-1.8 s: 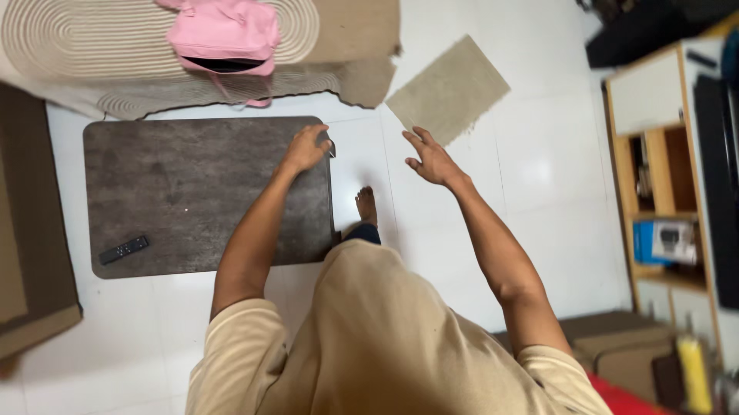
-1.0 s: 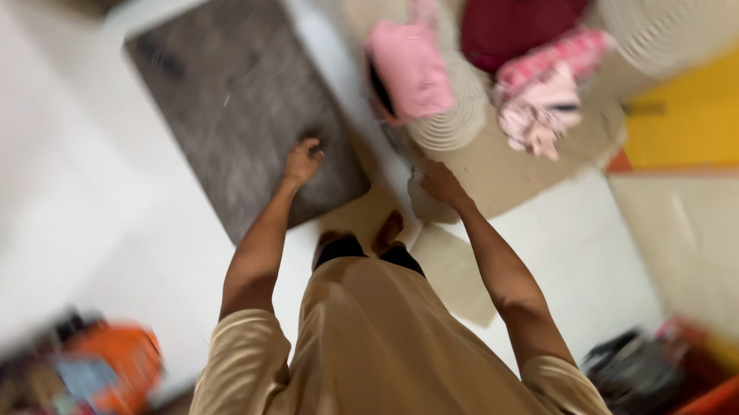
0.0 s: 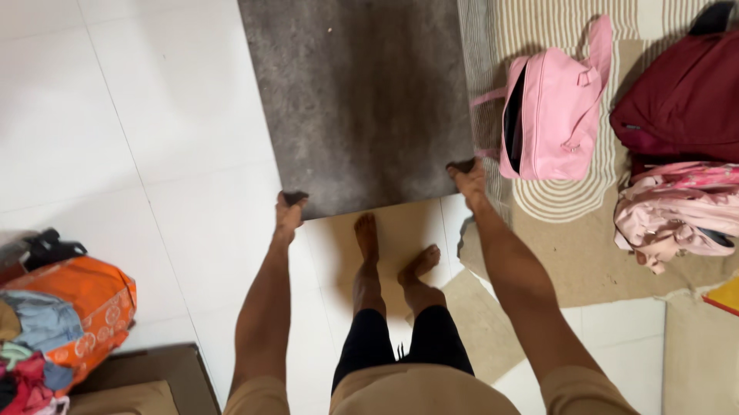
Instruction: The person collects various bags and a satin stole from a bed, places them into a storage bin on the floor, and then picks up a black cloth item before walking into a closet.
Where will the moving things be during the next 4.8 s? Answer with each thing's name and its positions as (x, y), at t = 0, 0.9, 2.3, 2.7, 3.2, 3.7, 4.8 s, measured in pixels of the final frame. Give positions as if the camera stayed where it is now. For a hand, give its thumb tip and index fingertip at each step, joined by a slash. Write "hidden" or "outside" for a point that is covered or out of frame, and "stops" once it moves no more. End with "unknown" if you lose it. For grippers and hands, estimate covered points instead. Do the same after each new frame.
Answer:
dark grey low table: (352, 69) (350, 33) outside stops
pink zippered handbag: (550, 115) (550, 115) (572, 142) (579, 136) (588, 145) (601, 145) (610, 149)
left hand: (305, 200)/(288, 191) (306, 188)/(275, 167) (527, 140)/(511, 98) (532, 132)/(527, 114) (546, 165)/(548, 153) (550, 107)/(550, 105) (579, 94)/(613, 82)
right hand: (447, 165)/(475, 152) (439, 157)/(476, 141) (613, 182)/(608, 179) (626, 116)/(632, 108) (569, 83)/(576, 85) (599, 120)/(599, 117) (600, 87)/(607, 93)

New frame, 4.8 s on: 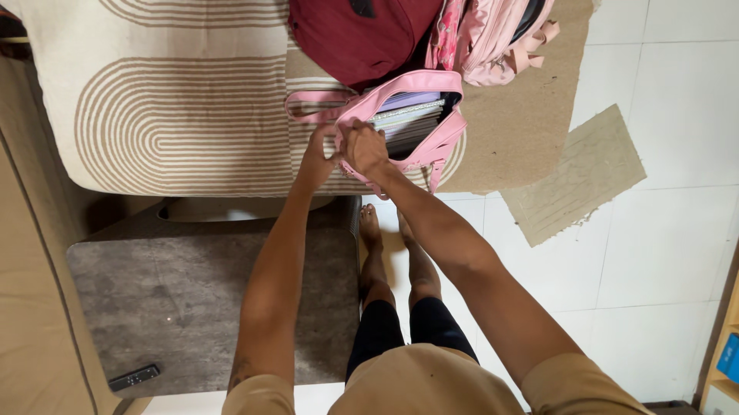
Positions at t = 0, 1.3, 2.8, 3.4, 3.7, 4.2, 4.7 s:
pink zippered handbag: (402, 124) (410, 123) (397, 120) (389, 116) stops
left hand: (341, 155)/(333, 129) (358, 140)/(356, 123) (353, 112)/(353, 105) (472, 88)/(463, 88) (479, 88)/(474, 86) (463, 83)/(468, 71) (503, 97)/(487, 58)
right hand: (338, 151)/(344, 133) (371, 130)/(365, 124) (464, 105)/(479, 90) (549, 166)/(551, 155) (528, 146)/(526, 135) (467, 70)/(475, 68) (504, 89)/(504, 73)

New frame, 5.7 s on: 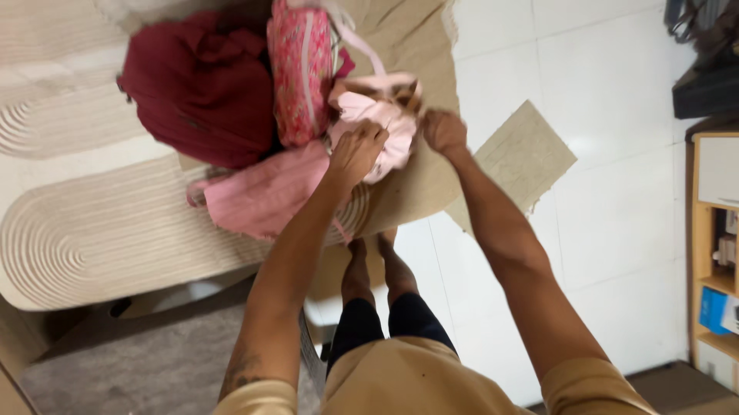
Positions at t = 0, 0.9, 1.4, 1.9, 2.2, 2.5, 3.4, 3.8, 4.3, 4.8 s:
pale pink small backpack: (375, 127) (399, 109) stops
left hand: (376, 139)/(380, 133) (631, 78)/(621, 72) outside outside outside outside outside outside outside outside
right hand: (416, 116)/(424, 121) (692, 183)/(700, 172) outside outside outside outside outside outside outside outside

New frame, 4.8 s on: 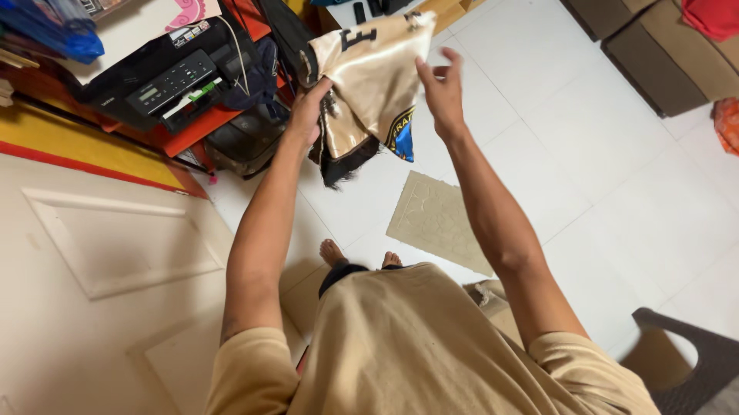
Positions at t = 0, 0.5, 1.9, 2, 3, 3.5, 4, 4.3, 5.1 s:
gold satin fringed stole: (364, 92) (370, 125) (398, 140) (407, 145) (365, 106) (379, 118) (371, 176) (377, 160) (375, 160)
left hand: (327, 83)/(332, 78) (376, 98)/(371, 89) (410, 141)/(396, 97) (403, 132)/(393, 108) (249, 35)/(271, 26) (316, 77)/(313, 85) (377, 131)/(373, 127) (384, 120)/(389, 124) (376, 116)/(376, 106)
right hand: (414, 68)/(453, 46) (389, 106)/(386, 87) (420, 102)/(414, 95) (433, 105)/(428, 94) (487, 86)/(498, 103) (469, 98)/(456, 116) (389, 144)/(390, 135) (382, 146)/(390, 132) (374, 163)/(392, 132)

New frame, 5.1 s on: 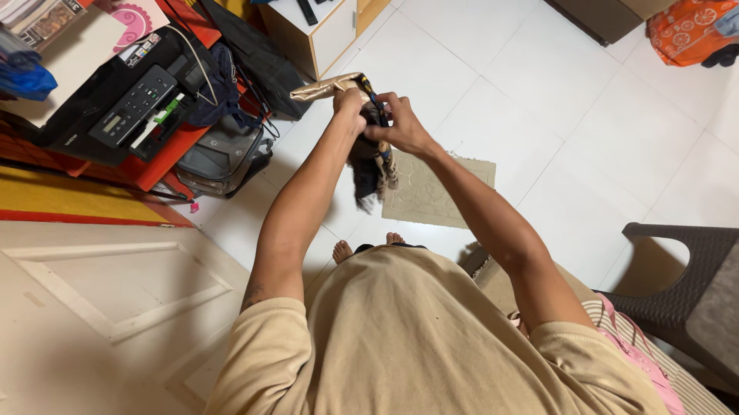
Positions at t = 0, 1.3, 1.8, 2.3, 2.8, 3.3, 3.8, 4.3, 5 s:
gold satin fringed stole: (367, 133) (389, 115) (394, 73) (375, 113) (377, 126) (386, 113) (379, 96) (381, 97) (333, 100)
left hand: (355, 91)/(353, 82) (336, 87)/(334, 75) (328, 57)/(322, 50) (304, 67)/(308, 77) (311, 102)/(313, 111) (328, 109)/(313, 72) (300, 72)/(294, 58) (315, 84)/(307, 85) (333, 55)/(334, 36)
right hand: (370, 132)/(379, 99) (466, 88)/(458, 80) (480, 65)/(480, 44) (453, 83)/(426, 87) (437, 95)/(432, 86) (447, 100)/(460, 62) (462, 67)/(468, 62) (461, 52)/(462, 55) (367, 121)/(361, 55)

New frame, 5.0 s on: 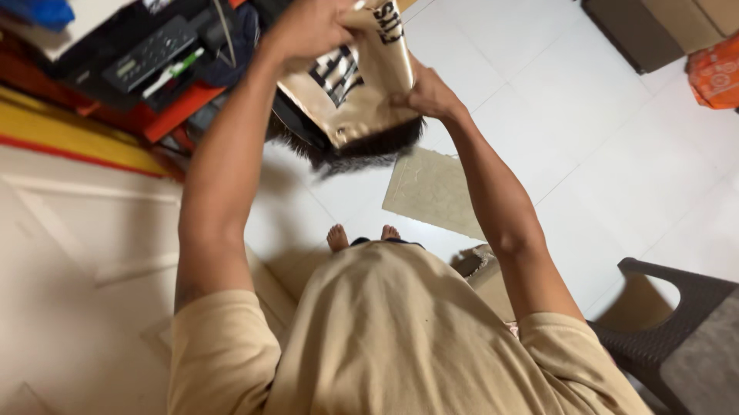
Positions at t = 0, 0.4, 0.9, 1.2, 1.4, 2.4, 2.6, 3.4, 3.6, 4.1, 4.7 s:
gold satin fringed stole: (352, 86) (333, 78) (385, 64) (394, 107) (412, 122) (378, 99) (336, 86) (302, 83) (305, 85) (323, 81) (328, 42)
left hand: (360, 41)/(364, 22) (294, 23)/(318, 9) (349, 113)/(359, 71) (390, 115)/(384, 48) (394, 130)/(394, 90) (353, 94)/(354, 81) (322, 100)/(318, 98) (278, 73)/(290, 80) (281, 75)/(296, 82) (310, 102)/(309, 112) (314, 63)/(308, 58)
right hand: (383, 114)/(388, 45) (384, 103)/(374, 55) (407, 15)/(388, 3) (436, 40)/(406, 42) (440, 54)/(412, 55) (421, 81)/(375, 84) (389, 51)/(348, 67) (303, 58)/(326, 65) (317, 79)/(324, 69) (335, 63)/(336, 70) (336, 43)/(340, 48)

